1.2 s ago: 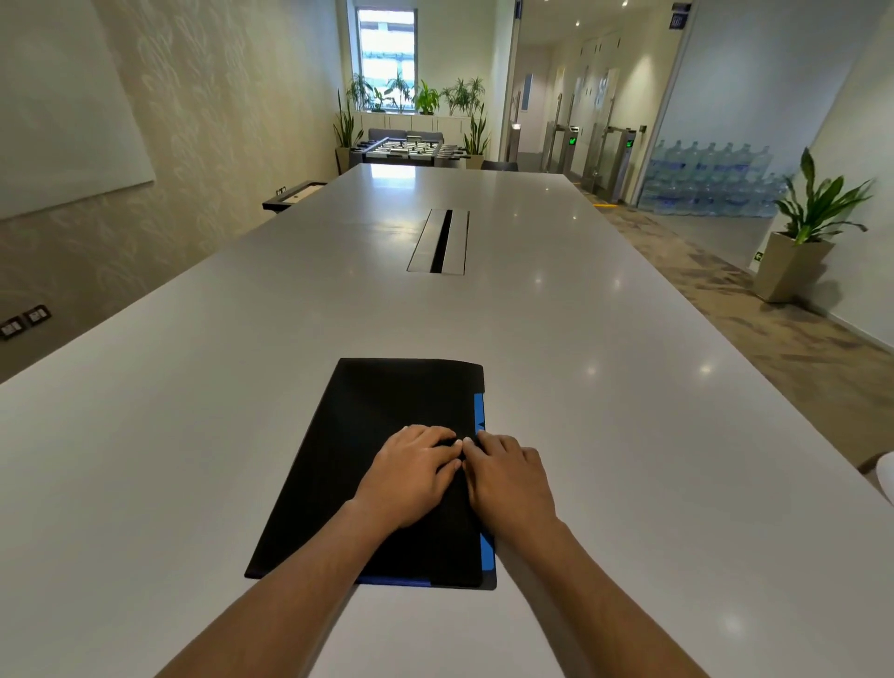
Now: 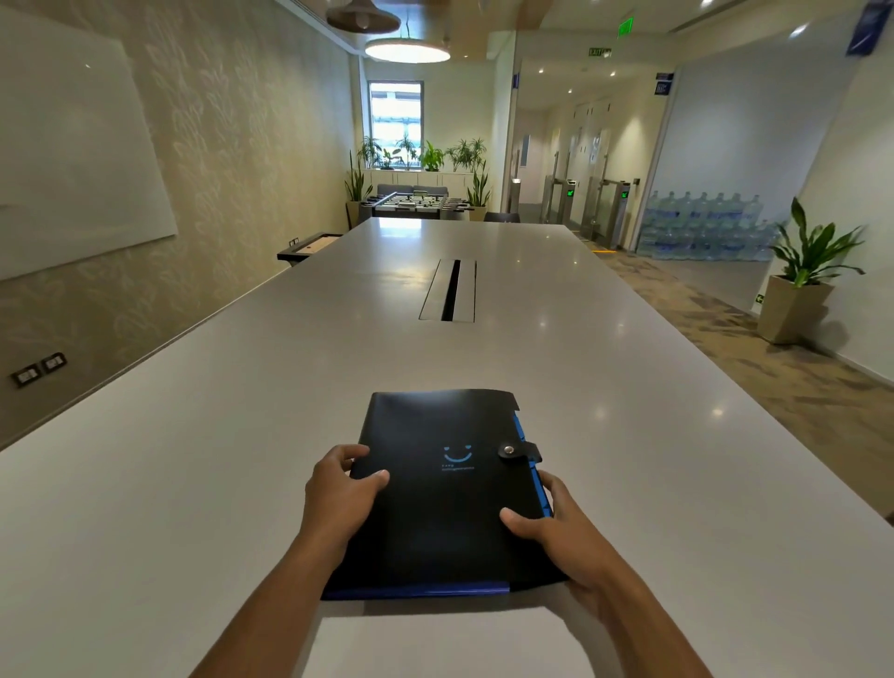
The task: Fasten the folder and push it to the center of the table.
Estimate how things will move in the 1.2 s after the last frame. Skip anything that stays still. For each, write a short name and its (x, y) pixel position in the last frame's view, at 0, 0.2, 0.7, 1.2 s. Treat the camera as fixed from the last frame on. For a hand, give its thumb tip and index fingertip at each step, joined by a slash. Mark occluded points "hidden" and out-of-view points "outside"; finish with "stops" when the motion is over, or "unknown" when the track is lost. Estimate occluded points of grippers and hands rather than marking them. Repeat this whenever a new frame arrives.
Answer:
black folder with blue trim: (443, 489) (452, 457) (430, 389) (405, 361)
left hand: (385, 471)/(367, 445) (397, 455)/(378, 422) (391, 412)/(369, 392) (376, 377)/(356, 363)
right hand: (499, 513)/(522, 474) (512, 490)/(532, 444) (474, 415)/(495, 386) (437, 377)/(452, 363)

